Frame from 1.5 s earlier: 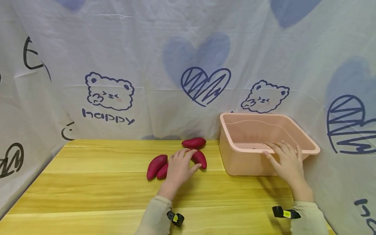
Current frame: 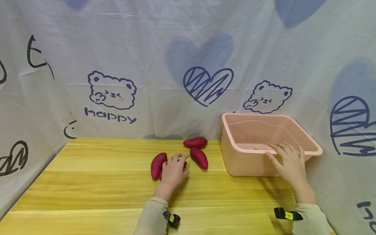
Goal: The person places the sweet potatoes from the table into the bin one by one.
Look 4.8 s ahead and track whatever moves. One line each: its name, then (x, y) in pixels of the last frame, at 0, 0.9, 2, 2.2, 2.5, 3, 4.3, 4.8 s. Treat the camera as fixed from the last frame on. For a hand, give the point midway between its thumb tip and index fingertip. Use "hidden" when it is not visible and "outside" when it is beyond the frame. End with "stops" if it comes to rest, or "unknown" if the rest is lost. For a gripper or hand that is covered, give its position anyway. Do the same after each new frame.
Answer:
purple-red sweet potato: (173, 169) (175, 170) (176, 168) (177, 167) (178, 165) (180, 162) (193, 148) (200, 143)
left hand: (187, 160) (186, 162) (188, 161) (189, 160) (190, 159) (192, 157) (203, 145) (212, 140)

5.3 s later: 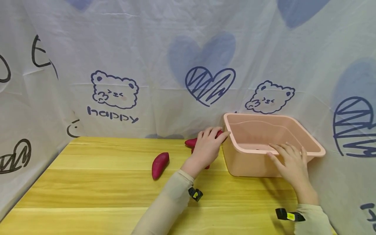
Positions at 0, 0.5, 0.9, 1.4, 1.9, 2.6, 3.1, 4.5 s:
purple-red sweet potato: (210, 138) (220, 132) (226, 128) (235, 127) (239, 127) (247, 128) (248, 128) hidden
left hand: (222, 136) (231, 130) (238, 127) (245, 128) (249, 129) (258, 131) stops

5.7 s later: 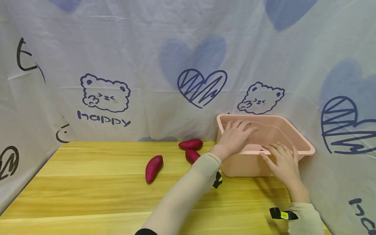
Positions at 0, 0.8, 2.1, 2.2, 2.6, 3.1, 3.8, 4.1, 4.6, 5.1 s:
left hand: (249, 132) (239, 135) (208, 148) (205, 149) (195, 152) (185, 152) (173, 153) (169, 155) (166, 158) (163, 158)

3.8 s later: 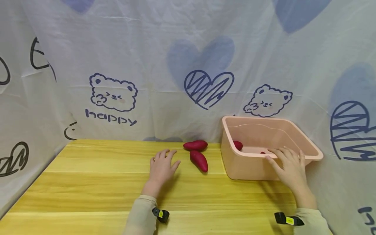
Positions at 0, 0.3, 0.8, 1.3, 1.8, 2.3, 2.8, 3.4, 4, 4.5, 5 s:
purple-red sweet potato: (158, 168) (158, 168) (158, 168) (158, 167) (158, 167) (159, 167) (160, 165) (164, 161) (171, 158) (179, 158) (187, 154)
left hand: (178, 154) (174, 155) (170, 158) (167, 158) (167, 159) (168, 159) (169, 156) (172, 155) (179, 154) (187, 155) (195, 153)

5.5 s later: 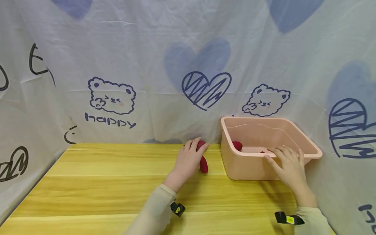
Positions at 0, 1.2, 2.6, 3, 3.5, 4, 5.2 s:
purple-red sweet potato: (193, 150) (222, 139) (242, 126) (248, 125) (252, 126) (250, 131) hidden
left hand: (202, 149) (228, 138) (244, 128) (251, 126) (255, 129) (254, 133) (255, 134)

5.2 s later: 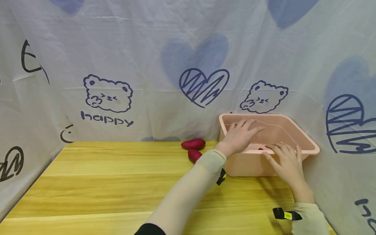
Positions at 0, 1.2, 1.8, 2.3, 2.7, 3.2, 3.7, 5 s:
left hand: (253, 131) (250, 132) (248, 131) (244, 133) (239, 135) (229, 135) (221, 138) (206, 151)

